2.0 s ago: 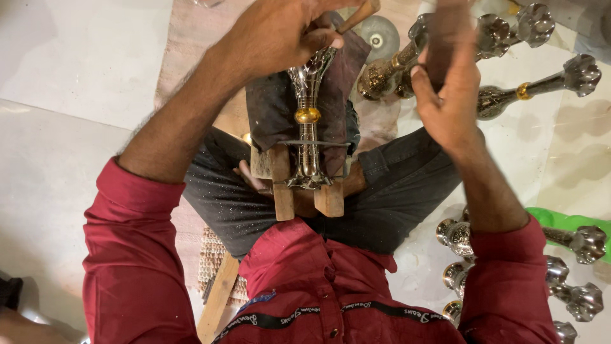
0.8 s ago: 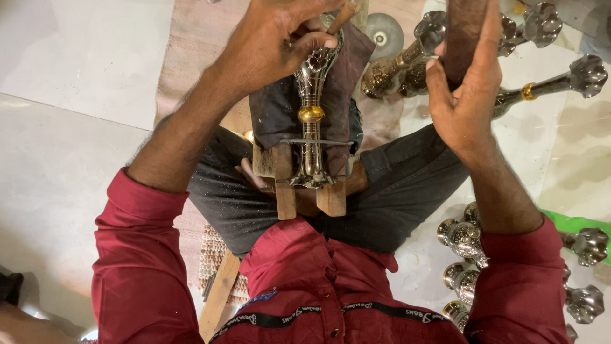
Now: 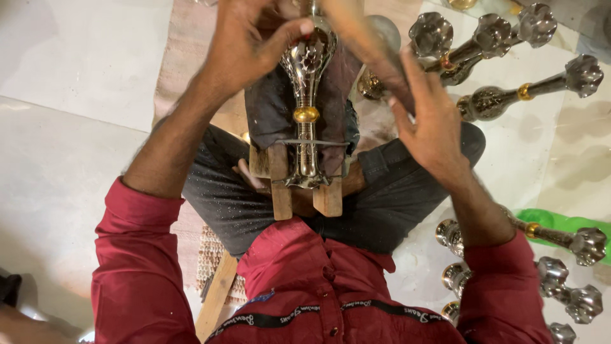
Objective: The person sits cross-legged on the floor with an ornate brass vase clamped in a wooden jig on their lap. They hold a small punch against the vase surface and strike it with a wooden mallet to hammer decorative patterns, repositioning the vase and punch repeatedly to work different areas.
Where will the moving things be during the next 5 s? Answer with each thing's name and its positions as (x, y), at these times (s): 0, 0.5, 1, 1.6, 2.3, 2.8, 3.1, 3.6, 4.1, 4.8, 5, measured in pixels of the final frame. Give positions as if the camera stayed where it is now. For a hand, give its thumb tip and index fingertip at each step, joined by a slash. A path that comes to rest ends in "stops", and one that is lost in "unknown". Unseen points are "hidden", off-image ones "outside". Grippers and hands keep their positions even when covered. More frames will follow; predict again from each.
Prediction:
flat wooden mallet stick: (368, 48) (360, 59) (366, 59) (405, 25) (364, 60) (455, 44) (432, 55) (359, 82) (366, 88) (446, 96) (455, 106)
small wooden-handled punch: (315, 10) (332, 17) (355, 20) (351, 19) (353, 22) (357, 25) (356, 30) (368, 40) (371, 56) stops
left hand: (304, 25)/(302, 22) (323, 40)/outside (329, 44)/(331, 31) (334, 37)/(332, 24) (330, 43)/(324, 32) (336, 45)/(363, 12) (335, 49)/(364, 15) (351, 46)/(378, 27) (354, 64)/(386, 47) (350, 61)/(383, 46) (354, 58)/(383, 39)
right hand: (396, 99)/(413, 50) (367, 117)/(387, 69) (381, 109)/(390, 60) (421, 70)/(435, 28) (386, 106)/(390, 53) (406, 69)/(460, 30) (411, 78)/(465, 40) (354, 119)/(377, 76) (359, 122)/(382, 68) (375, 113)/(439, 86) (382, 111)/(443, 93)

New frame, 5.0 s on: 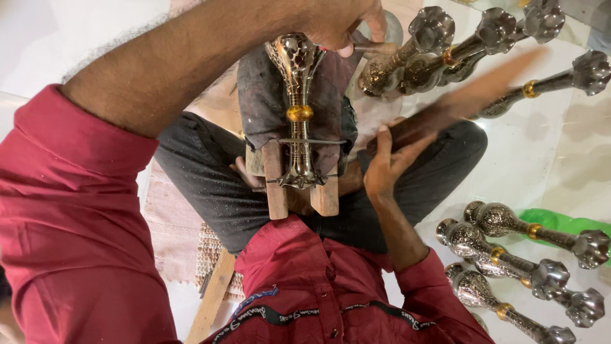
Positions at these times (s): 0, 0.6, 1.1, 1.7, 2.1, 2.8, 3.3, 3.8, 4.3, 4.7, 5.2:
flat wooden mallet stick: (456, 103) (369, 78) (458, 40) (379, 48) (470, 20) outside outside (387, 28) outside outside outside
small wooden-handled punch: (372, 48) (368, 18) (367, 9) (349, 4) (348, 4) (334, 8) (323, 9) (323, 21) (326, 22) (317, 16) (300, 31)
left hand: (354, 54)/(385, 34) (362, 37)/(354, 17) (353, 30)/(337, 13) (328, 25)/(322, 17) (330, 24)/(324, 16) (326, 33)/outside (319, 35)/outside (321, 43)/(331, 10) (321, 46)/(327, 9) (319, 46)/(315, 8) (313, 46)/(306, 10)
right hand: (382, 108)/(445, 90) (379, 125)/(391, 70) (418, 78)/(474, 32) (408, 103)/(409, 45) (437, 63)/(472, 16) (447, 20)/outside (440, 56)/outside (438, 57)/outside (428, 11)/outside (446, 15)/outside (439, 7)/outside

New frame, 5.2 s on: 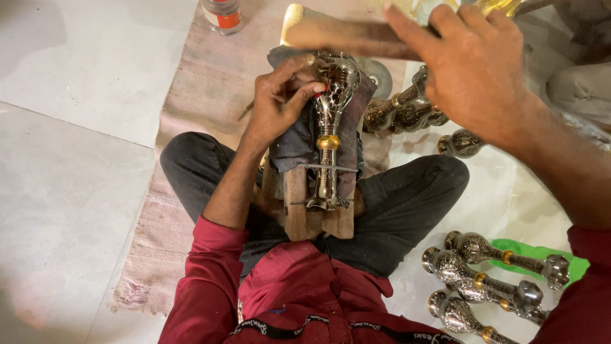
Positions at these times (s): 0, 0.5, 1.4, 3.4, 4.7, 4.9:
flat wooden mallet stick: (368, 38) (311, 27) (323, 42) hidden (399, 43) (355, 46)
small wooden-handled punch: (311, 71) (308, 80) (291, 82) (284, 82) (332, 73) (332, 75)
left hand: (321, 84)/(319, 54) (319, 88)/(311, 63) (313, 85)/(300, 66) (307, 88)/(294, 76) (331, 98)/(332, 61) (331, 96)/(332, 62)
right hand: (434, 65)/(397, 13) (430, 33)/(388, 10) (394, 27)/(346, 7) unknown

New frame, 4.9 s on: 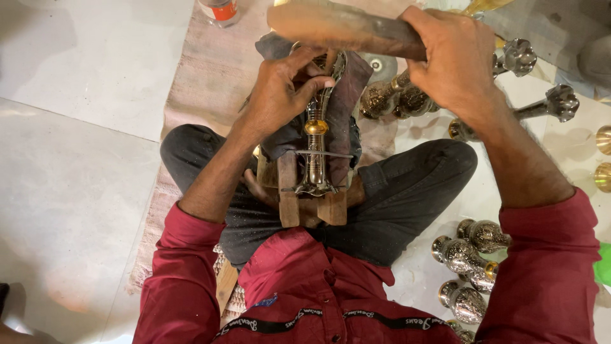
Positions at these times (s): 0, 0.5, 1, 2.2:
flat wooden mallet stick: (353, 29) (359, 22) (387, 20) (438, 21)
left hand: (330, 83)/(330, 47) (331, 83)/(334, 46) (332, 80)/(341, 41) (334, 81)/(346, 44)
right hand: (397, 51)/(398, 25) (396, 54)/(398, 35) (397, 53)/(400, 35) (402, 49)/(406, 37)

